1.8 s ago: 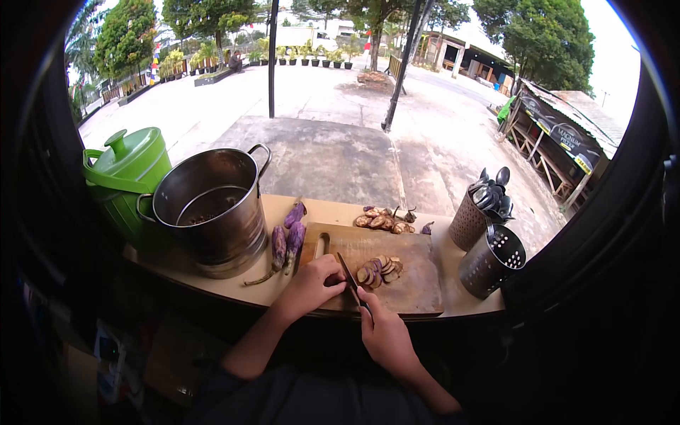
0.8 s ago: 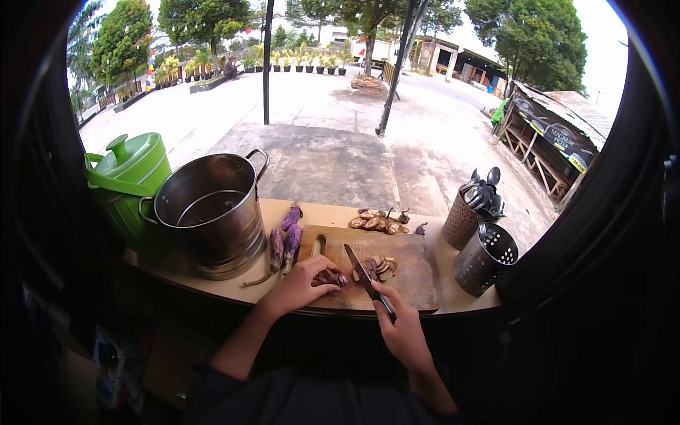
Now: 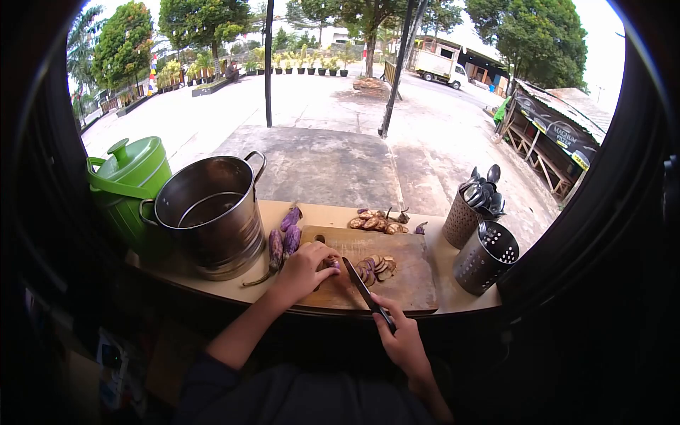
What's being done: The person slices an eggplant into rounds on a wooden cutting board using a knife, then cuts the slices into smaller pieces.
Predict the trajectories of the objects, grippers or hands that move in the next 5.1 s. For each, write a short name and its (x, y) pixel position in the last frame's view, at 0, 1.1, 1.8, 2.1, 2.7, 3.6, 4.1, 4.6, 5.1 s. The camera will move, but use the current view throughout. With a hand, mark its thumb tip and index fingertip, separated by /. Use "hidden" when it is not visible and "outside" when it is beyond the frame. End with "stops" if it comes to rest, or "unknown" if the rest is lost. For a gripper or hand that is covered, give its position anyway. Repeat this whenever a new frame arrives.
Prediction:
black-handled kitchen knife: (368, 295) (368, 306) (364, 310) (360, 307) (348, 303) (354, 310) (356, 310) (350, 295) (352, 302)
purple eggplant piece: (331, 265) (338, 281) stops
left hand: (338, 270)/(334, 259) (341, 287)/(337, 277) (336, 285)/(334, 280) stops
right hand: (375, 315)/(376, 293) (377, 326)/(377, 306) (370, 334)/(371, 315) (368, 328)/(368, 311) (351, 324)/(354, 310) (357, 326)/(358, 310) (360, 333)/(361, 313) (356, 317)/(356, 300) (356, 324)/(357, 302)

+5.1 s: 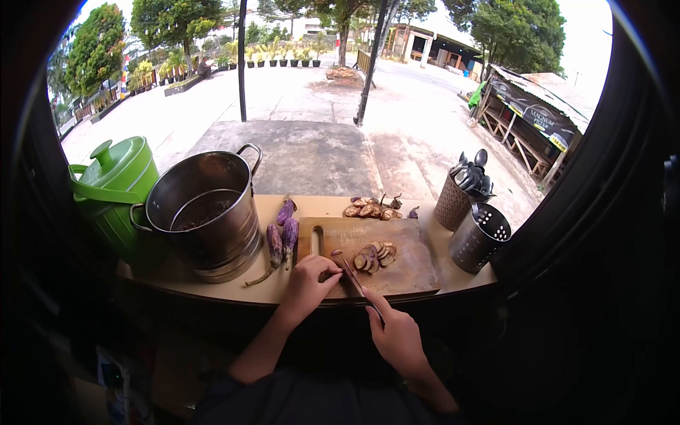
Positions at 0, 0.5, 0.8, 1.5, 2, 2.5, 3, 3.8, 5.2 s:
black-handled kitchen knife: (361, 290) (366, 298) (356, 288) (357, 290) (356, 289) (358, 287) (358, 286) (358, 285) (347, 275)
right hand: (368, 311)/(367, 289) (373, 321)/(371, 299) (362, 310)/(360, 290) (365, 311)/(363, 292) (364, 312)/(362, 292) (366, 307)/(364, 289) (369, 305)/(366, 287) (370, 305)/(365, 288) (358, 296)/(354, 278)

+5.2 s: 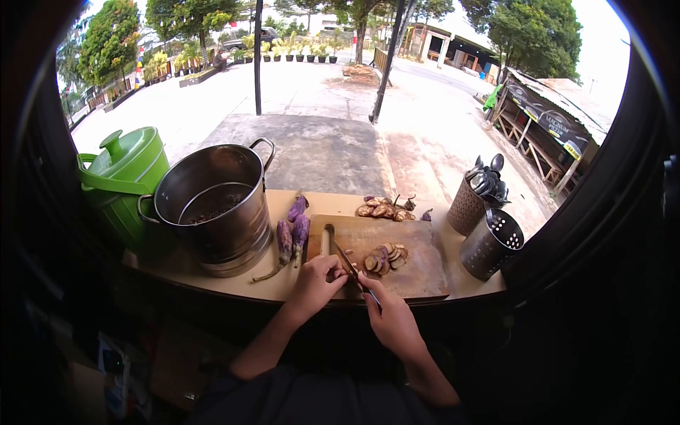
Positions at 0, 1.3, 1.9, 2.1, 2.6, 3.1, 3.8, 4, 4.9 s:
black-handled kitchen knife: (357, 276) (356, 276) (362, 280) (365, 279) (368, 287) (380, 300) (377, 298) (377, 295) (391, 298)
right hand: (366, 298)/(363, 280) (367, 295)/(363, 277) (372, 297)/(368, 281) (374, 294)/(370, 277) (376, 301)/(374, 282) (394, 320)/(389, 302) (387, 314)/(383, 298) (383, 311)/(380, 294) (396, 320)/(397, 297)

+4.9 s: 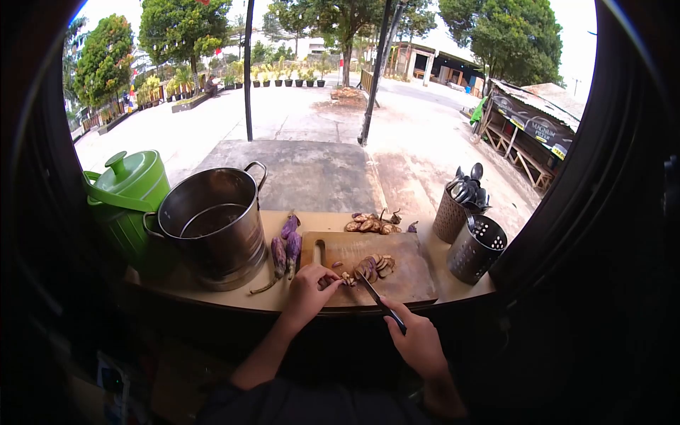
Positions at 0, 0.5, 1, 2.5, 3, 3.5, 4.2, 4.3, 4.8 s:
black-handled kitchen knife: (379, 302) (364, 312) (367, 302) (349, 288) (352, 300) (342, 293) (345, 292) (349, 293) (350, 298)
small eggplant wedge: (337, 265) (337, 265) (335, 278) stops
left hand: (339, 280)/(333, 279) (338, 267)/(336, 262) (336, 283)/(333, 278) (332, 286)/(326, 284) stops
right hand: (386, 322)/(385, 301) (375, 332)/(371, 310) (373, 321)/(370, 300) (356, 307)/(353, 289) (358, 317)/(355, 294) (348, 304)/(345, 285) (351, 308)/(349, 293) (358, 309)/(355, 294) (357, 316)/(355, 297)

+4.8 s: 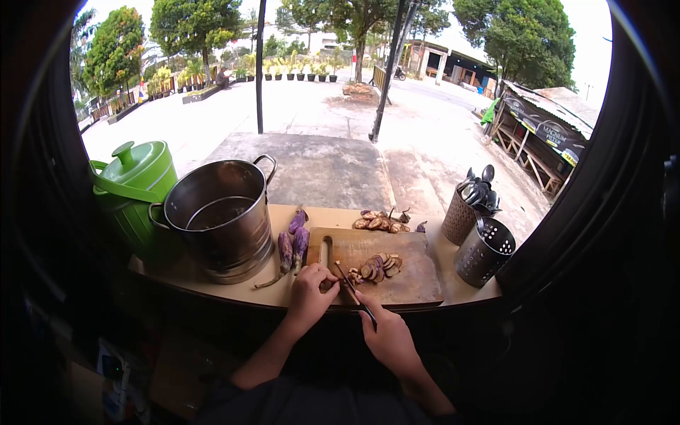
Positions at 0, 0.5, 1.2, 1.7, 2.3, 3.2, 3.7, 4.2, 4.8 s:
black-handled kitchen knife: (356, 296) (354, 292) (347, 284) (351, 285) (366, 292) (424, 302) (404, 310) (372, 273) (400, 248)
pile of eggplant rounds: (380, 267) (380, 267) (380, 267) (380, 267) (380, 267) (382, 266) (405, 265) stops
left hand: (337, 284)/(332, 281) (338, 285)/(334, 279) (338, 284)/(335, 279) (338, 283)/(336, 278) (349, 293)/(365, 282) (369, 268)/(384, 249) (392, 263)/(406, 251) (324, 252)/(331, 248) (357, 273)/(352, 250)
right hand: (362, 315)/(360, 296) (360, 309)/(358, 290) (352, 300)/(351, 282) (357, 300)/(355, 280) (370, 305)/(383, 291) (427, 322)/(435, 313) (418, 322)/(422, 311) (388, 282)/(388, 272) (419, 256)/(419, 248)

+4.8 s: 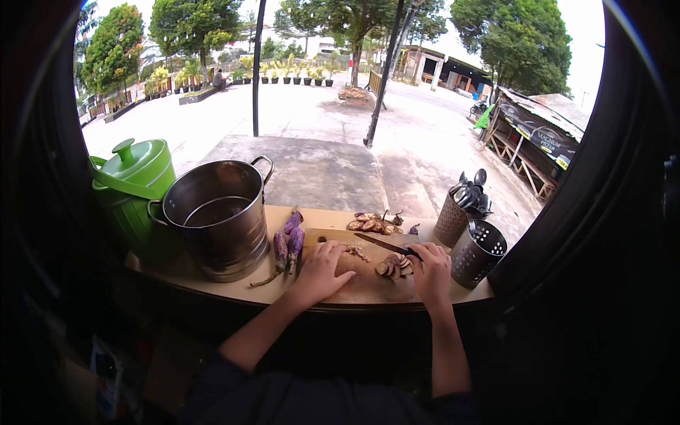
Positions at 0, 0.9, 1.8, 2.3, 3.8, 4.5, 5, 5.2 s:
black-handled kitchen knife: (393, 249) (379, 253) (433, 259) (444, 257) (356, 278) (360, 296) (353, 283) (352, 280)
round eggplant slice: hidden hidden (377, 271) (350, 278) stops
left hand: (351, 272)/(346, 250) (338, 261)/(331, 250) (384, 279)/(379, 262) (357, 285)/(350, 270) (351, 295)/(349, 280) stops
right hand: (411, 256)/(411, 248) (394, 250)/(387, 242) (431, 269)/(438, 274) (439, 271)/(441, 277) (363, 295)/(359, 281) (368, 309)/(364, 290) (363, 301)/(359, 286) (360, 297)/(357, 283)

